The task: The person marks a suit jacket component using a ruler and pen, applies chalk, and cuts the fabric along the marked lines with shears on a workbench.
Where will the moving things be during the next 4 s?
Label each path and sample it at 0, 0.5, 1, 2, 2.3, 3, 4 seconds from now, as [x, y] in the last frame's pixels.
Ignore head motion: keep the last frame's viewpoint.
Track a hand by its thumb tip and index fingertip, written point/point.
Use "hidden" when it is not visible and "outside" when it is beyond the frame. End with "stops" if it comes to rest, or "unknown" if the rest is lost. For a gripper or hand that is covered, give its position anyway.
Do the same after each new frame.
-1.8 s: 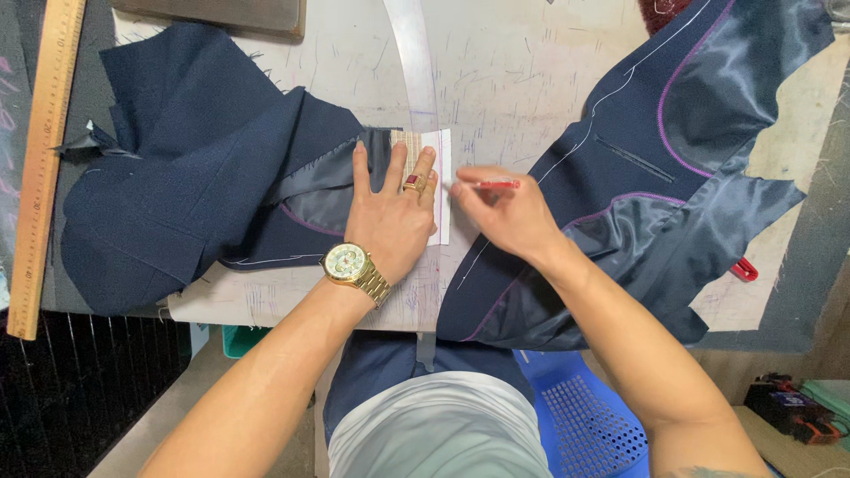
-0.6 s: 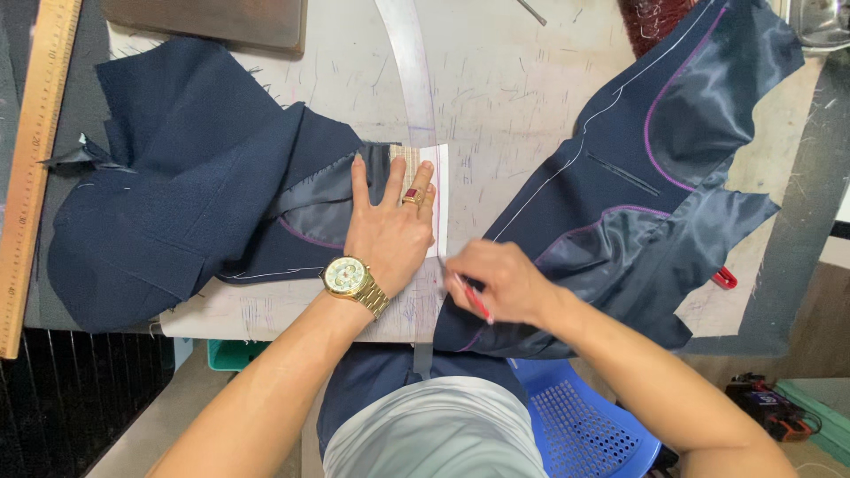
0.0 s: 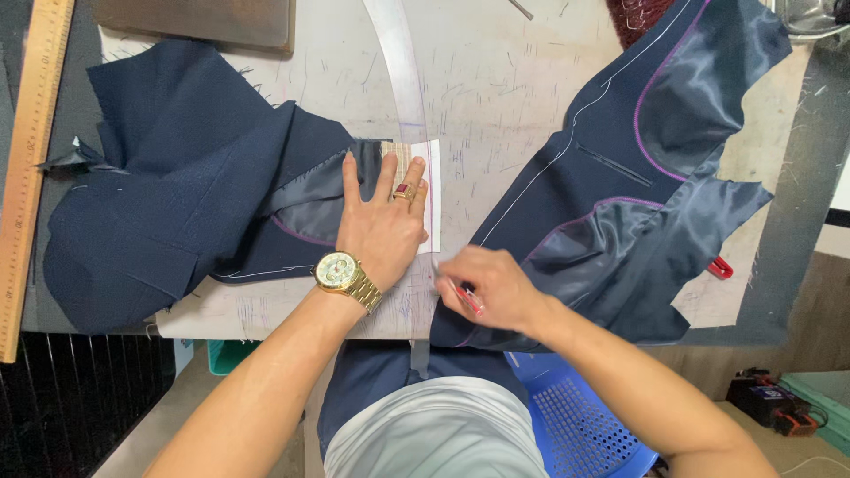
red and clear pen: [461, 292] [512, 127] [507, 106] [478, 207] [471, 210] [467, 204] [387, 345]
clear curved ruler: [412, 117] [408, 123] [383, 107] [383, 123] stops
left hand: [424, 232]/[422, 181] [422, 238]/[421, 184] [402, 216]/[400, 172] [219, 172]/[224, 155] [121, 118]/[128, 106] [38, 122]/[31, 117] [92, 265]/[85, 267]
right hand: [439, 280]/[433, 275] [525, 166]/[520, 120] [513, 136]/[514, 126] [475, 192]/[481, 174] [459, 188]/[473, 181] [456, 190]/[469, 176] [339, 329]/[362, 331]

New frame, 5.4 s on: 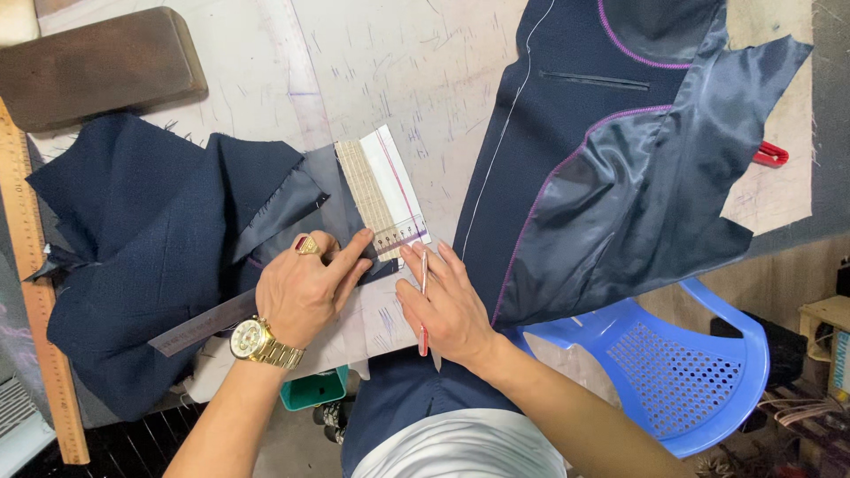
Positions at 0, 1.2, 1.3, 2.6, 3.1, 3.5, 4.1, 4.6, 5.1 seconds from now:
red and clear pen: [424, 300] [426, 301] [426, 301] [425, 301] [424, 302] [426, 295] [467, 185] [454, 149] [445, 148]
clear straight ruler: [286, 287] [292, 282] [291, 281] [287, 284] [286, 284] [254, 231] [230, 181] [232, 176] [232, 174]
left hand: [363, 261]/[367, 237] [366, 258]/[371, 234] [365, 257]/[372, 235] [364, 258]/[369, 234] [364, 258]/[370, 234] [330, 192]/[330, 166] [320, 153]/[324, 130] stops
right hand: [400, 291]/[400, 283] [403, 291]/[404, 289] [404, 291]/[403, 290] [404, 290]/[403, 290] [402, 289]/[402, 289] [401, 276]/[400, 271] [445, 164]/[445, 145] [421, 129]/[417, 137] [415, 127]/[410, 140]

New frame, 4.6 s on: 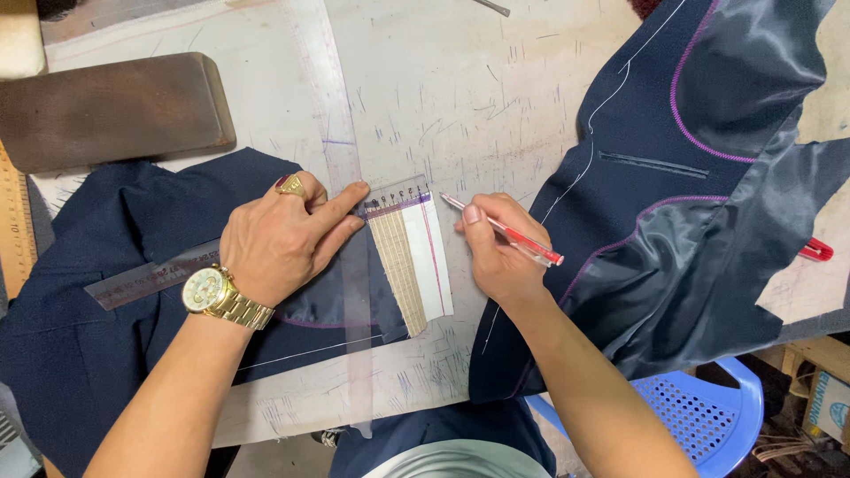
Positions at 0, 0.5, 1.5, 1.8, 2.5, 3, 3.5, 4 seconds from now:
red and clear pen: [502, 230] [493, 231] [489, 228] [484, 228] [495, 224] stops
clear straight ruler: [259, 243] [260, 242] [258, 240] [258, 241] [278, 319] [295, 346] stops
left hand: [358, 218]/[362, 190] [357, 217]/[363, 189] [357, 217]/[364, 190] [356, 216]/[364, 189] [376, 301]/[384, 276] [383, 325]/[388, 302] [382, 324]/[389, 296] [382, 322]/[387, 294]

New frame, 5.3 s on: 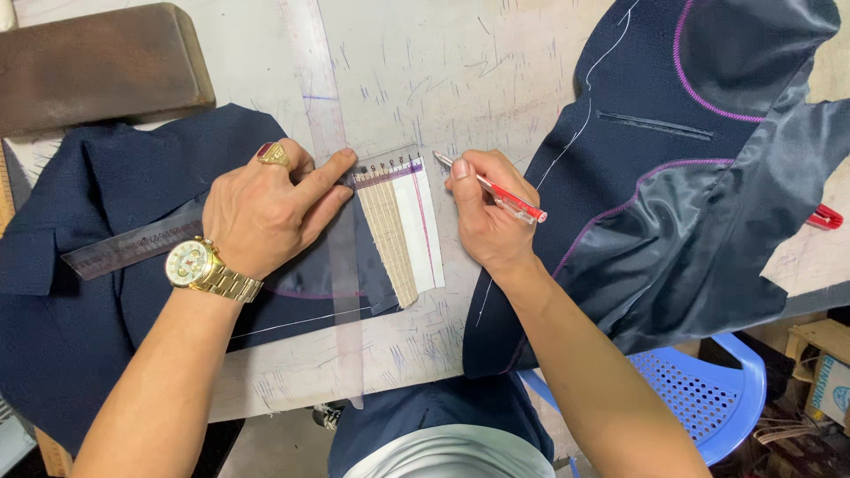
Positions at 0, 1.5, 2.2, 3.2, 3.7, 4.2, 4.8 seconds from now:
clear straight ruler: [244, 212] [246, 203] [246, 202] [244, 203] [258, 278] [287, 318] [286, 315]
left hand: [345, 188]/[346, 154] [344, 183]/[350, 148] [347, 182]/[351, 149] [346, 182]/[350, 149] [360, 252]/[367, 226] [372, 298]/[381, 272] [371, 297]/[376, 271]

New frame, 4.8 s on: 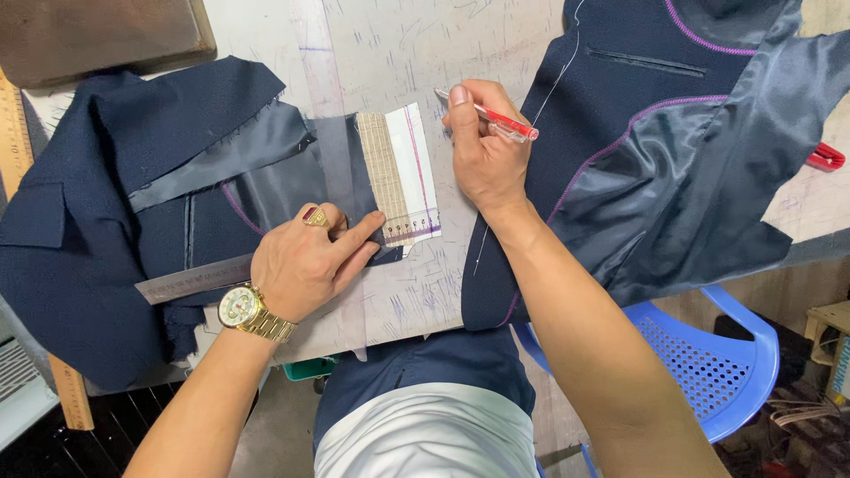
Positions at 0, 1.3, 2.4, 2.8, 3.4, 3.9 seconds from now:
clear straight ruler: [290, 258] [284, 259] [259, 165] [255, 152] stops
left hand: [372, 244]/[376, 217] [372, 244]/[377, 215] [349, 138]/[355, 109] [344, 124]/[353, 93] stops

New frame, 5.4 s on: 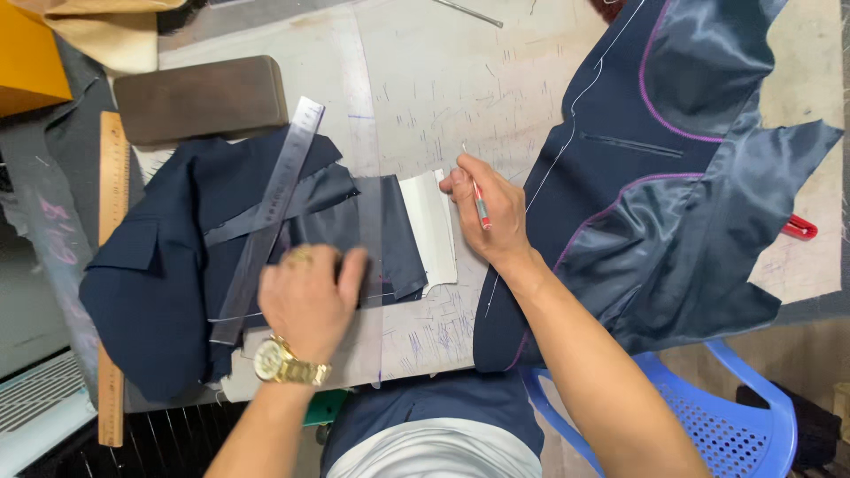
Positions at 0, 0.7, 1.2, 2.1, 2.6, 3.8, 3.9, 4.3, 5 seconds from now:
red and clear pen: [475, 190] [454, 330] [518, 376] [452, 165] stops
clear curved ruler: [367, 159] [435, 148] [401, 134] [380, 131] [380, 131] [380, 131] [380, 131] [380, 131] [415, 149]
pink tailor's chalk: hidden hidden hidden outside hidden [377, 316] [403, 335] [505, 233] [459, 333]
left hand: [362, 257]/[335, 263] [470, 241]/[459, 230] [430, 258]/[416, 224] outside outside [341, 320]/[361, 325] [374, 336]/[391, 345] [445, 300]/[444, 287] [433, 271]/[432, 235]
right hand: [457, 173]/[452, 165] [444, 309]/[432, 294] [498, 340]/[481, 343] [514, 185]/[533, 152] [542, 201]/[554, 182] [380, 335]/[372, 325] [405, 352]/[393, 351] [507, 255]/[488, 244] [453, 338]/[448, 325]

